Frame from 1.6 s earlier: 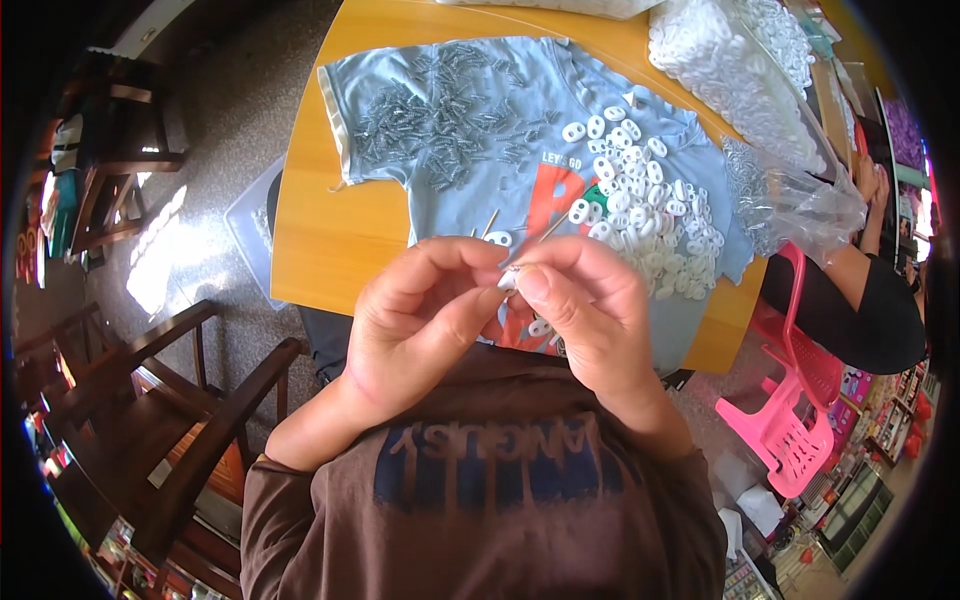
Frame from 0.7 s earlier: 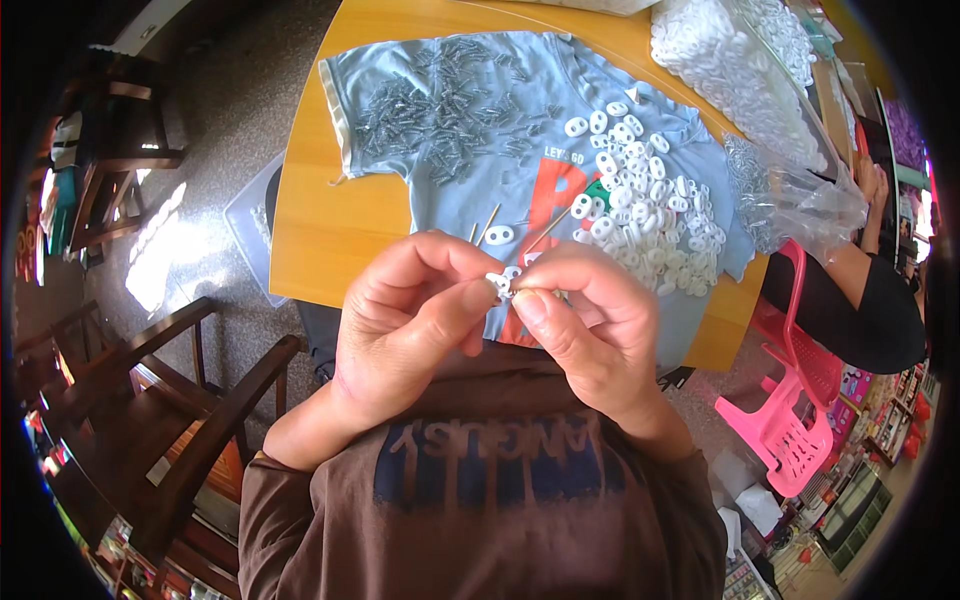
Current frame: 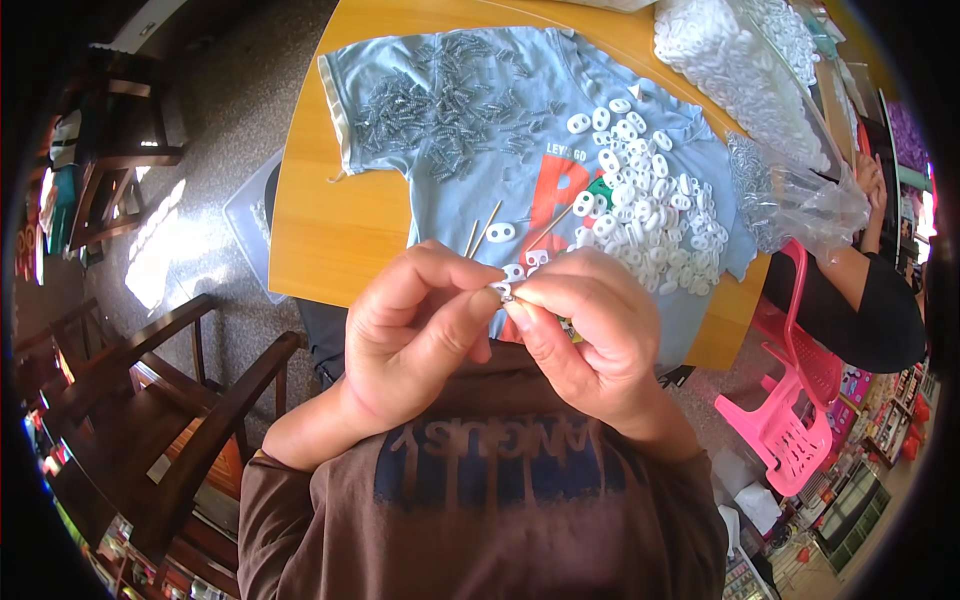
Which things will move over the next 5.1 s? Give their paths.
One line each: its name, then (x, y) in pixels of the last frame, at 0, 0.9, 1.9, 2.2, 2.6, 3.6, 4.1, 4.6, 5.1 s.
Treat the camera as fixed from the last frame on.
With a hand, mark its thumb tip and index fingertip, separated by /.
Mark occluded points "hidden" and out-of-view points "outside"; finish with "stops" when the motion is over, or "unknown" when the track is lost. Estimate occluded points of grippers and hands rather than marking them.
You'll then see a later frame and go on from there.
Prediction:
small white plastic cord-lock insert: (501, 289) (475, 269) (551, 272) (544, 268) (548, 269) (559, 278) (552, 273) (578, 297) (591, 330)
small metal spring: (510, 297) (480, 280) (565, 280) (556, 276) (563, 275) hidden hidden hidden hidden
white oval cord-lock shell: hidden (647, 229) (584, 257) (591, 255) (591, 265) (581, 277) (580, 276) (594, 293) (596, 319)
left hand: (486, 305)/(490, 285) (461, 269)/(464, 261) (530, 282)/(541, 263) (525, 278)/(538, 256) (527, 277)/(539, 255) (541, 294)/(550, 272) (536, 298)/(549, 260) (547, 318)/(569, 257) (564, 349)/(571, 292)
right hand: (521, 304)/(526, 290) (647, 239)/(657, 224) (610, 270)/(594, 236) (612, 274)/(591, 237) (606, 274)/(579, 243) (586, 287)/(578, 239) (578, 299)/(597, 240) (574, 318)/(600, 256) (586, 345)/(605, 277)

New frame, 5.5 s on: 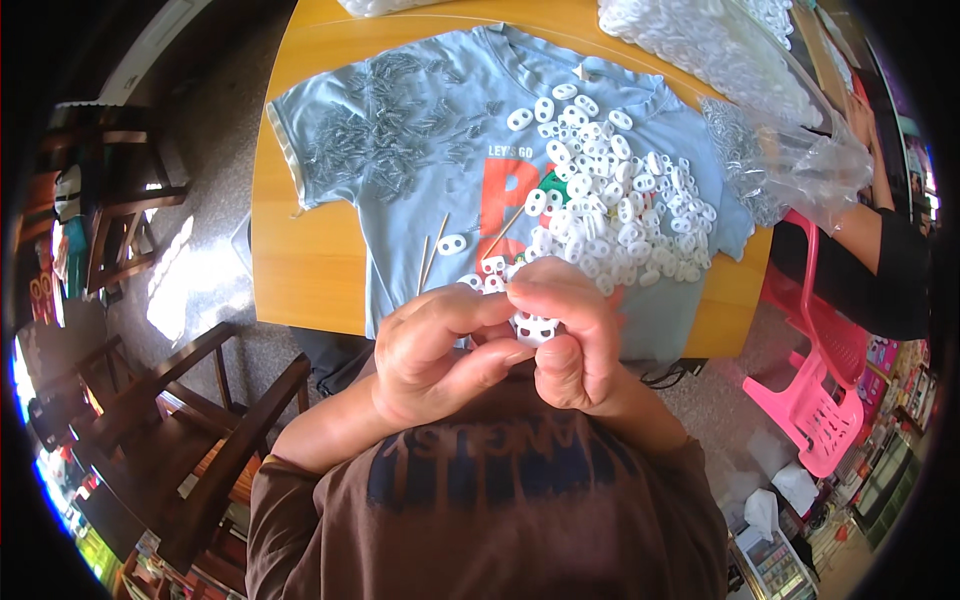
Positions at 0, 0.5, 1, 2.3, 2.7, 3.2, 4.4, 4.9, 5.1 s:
small white plastic cord-lock insert: (533, 334) (448, 320) (365, 305) hidden hidden hidden hidden hidden hidden
white oval cord-lock shell: (535, 322) (452, 312) (370, 302) hidden hidden hidden hidden hidden hidden
small white plastic cord-lock insert: hidden hidden hidden hidden hidden hidden (436, 290) (415, 304) (401, 309)
left hand: (522, 359)/(506, 312) (531, 354)/(514, 325) (366, 326)/(360, 303) (285, 296)/(287, 283) (207, 541)/(198, 526) (428, 397)/(428, 384) (428, 302)/(428, 287) (407, 317)/(409, 293) (395, 319)/(397, 293)
right hand: (541, 354)/(518, 287) (549, 344)/(527, 306) (473, 345)/(474, 265) (441, 446)/(423, 445) (430, 461)/(416, 454) (495, 410)/(489, 400) (489, 205)/(479, 188) (468, 192)/(460, 180) (467, 184)/(468, 172)

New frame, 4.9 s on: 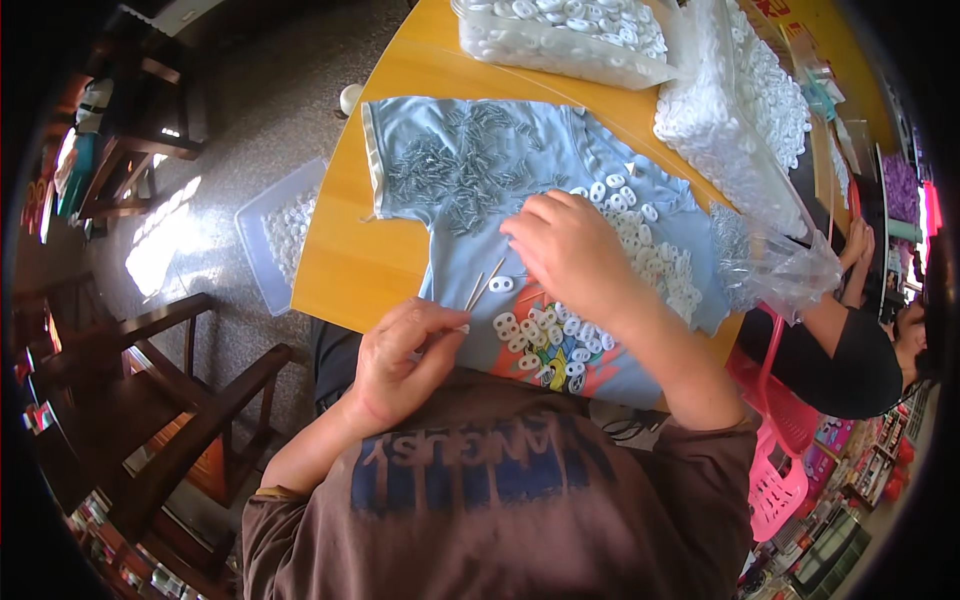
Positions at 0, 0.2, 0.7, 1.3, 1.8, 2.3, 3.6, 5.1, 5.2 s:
small white plastic cord-lock insert: (463, 328) (456, 330) (437, 337) (467, 352) (460, 348) (474, 351) (463, 304) (488, 313) (513, 318)
small metal spring: hidden hidden hidden (481, 360) (483, 356) (479, 359) (470, 312) (498, 321) (522, 325)
left hand: (452, 337)/(463, 318) (449, 337)/(456, 316) (424, 343)/(437, 318) (458, 365)/(466, 338) (457, 363)/(460, 337) (459, 360)/(464, 343) (453, 305)/(461, 283) (476, 318)/(487, 301) (498, 321)/(514, 304)
right hand: (521, 243)/(520, 232) (522, 236)/(527, 227) (509, 298)/(511, 273) (494, 365)/(499, 305) (499, 360)/(505, 295) (491, 363)/(497, 310) (550, 339)/(562, 305) (644, 308)/(644, 292) (647, 321)/(643, 284)

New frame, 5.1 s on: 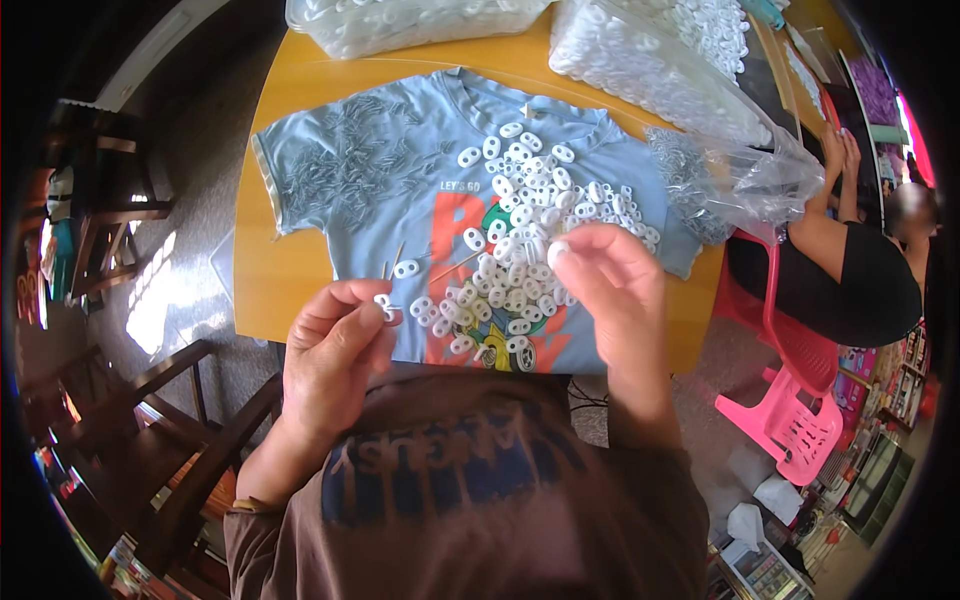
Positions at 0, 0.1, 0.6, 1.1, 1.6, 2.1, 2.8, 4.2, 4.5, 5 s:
small white plastic cord-lock insert: (382, 303) (394, 302) (421, 320) (422, 303) (420, 301) (412, 304) (418, 314) (413, 316) (415, 315) (427, 327)
small metal spring: (394, 309) (406, 308) (436, 321) (436, 303) (434, 304) (426, 309) hidden hidden hidden hidden
white oval cord-lock shell: (558, 255) (535, 274) (466, 299) (452, 282) (444, 276) (446, 283) (427, 301) (421, 298) (427, 299) (434, 311)
left hand: (369, 310)/(380, 291) (377, 309)/(393, 288) (403, 326)/(419, 306) (410, 305)/(409, 301) (405, 308)/(393, 294) (402, 318)/(403, 289) (411, 335)/(400, 311) (398, 329)/(385, 308) (408, 333)/(393, 304) (425, 351)/(420, 277)
right hand: (560, 261)/(558, 243) (547, 275)/(536, 233) (490, 293)/(468, 273) (477, 281)/(465, 261) (463, 281)/(457, 261) (466, 285)/(463, 267) (437, 314)/(444, 289) (437, 317)/(431, 287) (444, 315)/(438, 284) (444, 321)/(438, 292)

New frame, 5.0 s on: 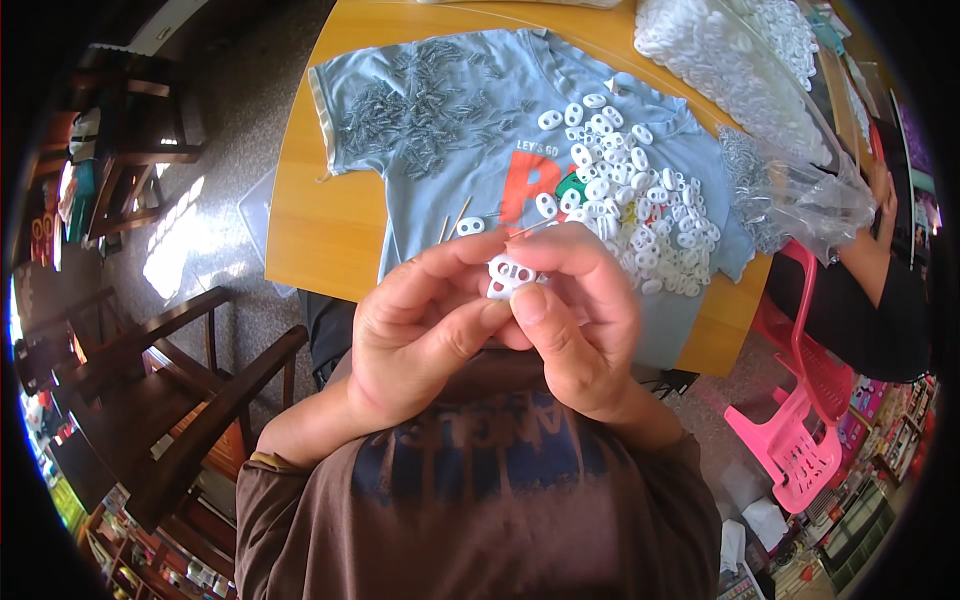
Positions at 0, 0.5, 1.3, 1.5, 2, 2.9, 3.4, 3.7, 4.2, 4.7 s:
small white plastic cord-lock insert: (501, 289) (511, 301) (515, 312) (514, 313) (516, 312) hidden hidden hidden hidden hidden
white oval cord-lock shell: (511, 273) (521, 286) (521, 302) (518, 304) (520, 304) hidden hidden hidden hidden hidden
left hand: (493, 316)/(500, 234) (493, 324)/(507, 244) (500, 339)/(510, 273) (500, 342)/(511, 286) (495, 335)/(505, 285) (232, 259)/(219, 256) (357, 238)/(356, 207) (520, 230)/(547, 196) (526, 221)/(540, 201) (541, 273)/(552, 254)
right hand: (522, 285)/(521, 252) (523, 302)/(518, 262) (522, 309)/(518, 279) (519, 304)/(517, 285) (528, 314)/(513, 284) (541, 280)/(542, 261) (706, 266)/(706, 243) (719, 268)/(720, 244) (706, 261)/(710, 240) (679, 246)/(685, 227)

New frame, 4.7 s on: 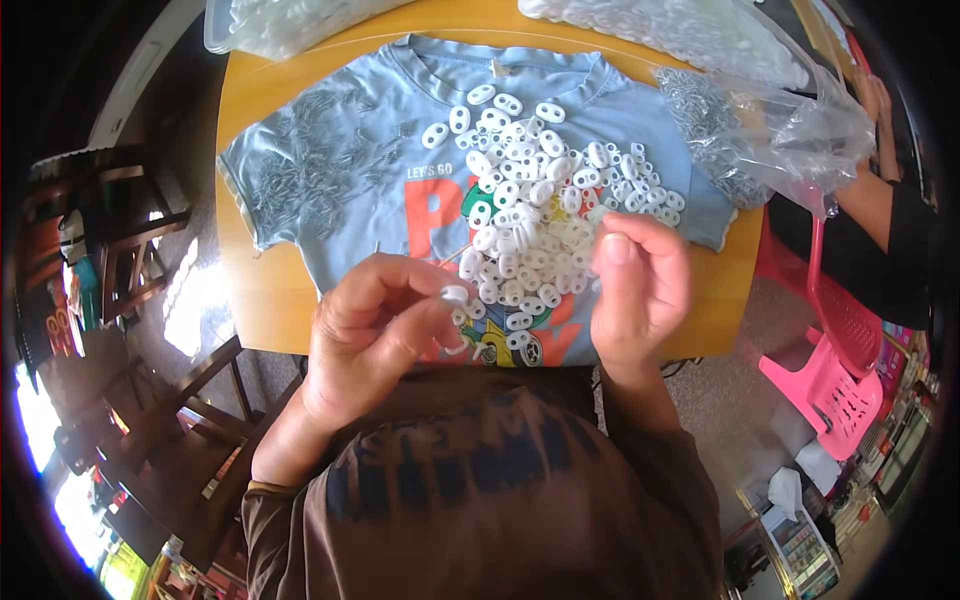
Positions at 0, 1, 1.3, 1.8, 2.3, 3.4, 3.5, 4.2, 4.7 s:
white oval two-hole cord-lock piece: (453, 294) (397, 370) (384, 356) (368, 331) (358, 324) (354, 308) stops
small metal spring: hidden hidden hidden hidden (388, 186) (410, 346) (411, 345) (408, 360) (425, 367)
left hand: (440, 313)/(446, 292) (391, 370)/(398, 357) (379, 363)/(384, 333) (367, 338)/(372, 317) (354, 331)/(358, 309) (363, 328)/(359, 305) (372, 339)/(367, 315) (396, 359)/(400, 354) (408, 363)/(412, 352)
right hand: (606, 242)/(608, 218) (381, 210)/(369, 190) (404, 184)/(396, 175) (400, 186)/(404, 176) (399, 179)/(404, 174) (424, 353)/(418, 325) (423, 354)/(418, 326) (426, 376)/(412, 360) (446, 377)/(438, 371)

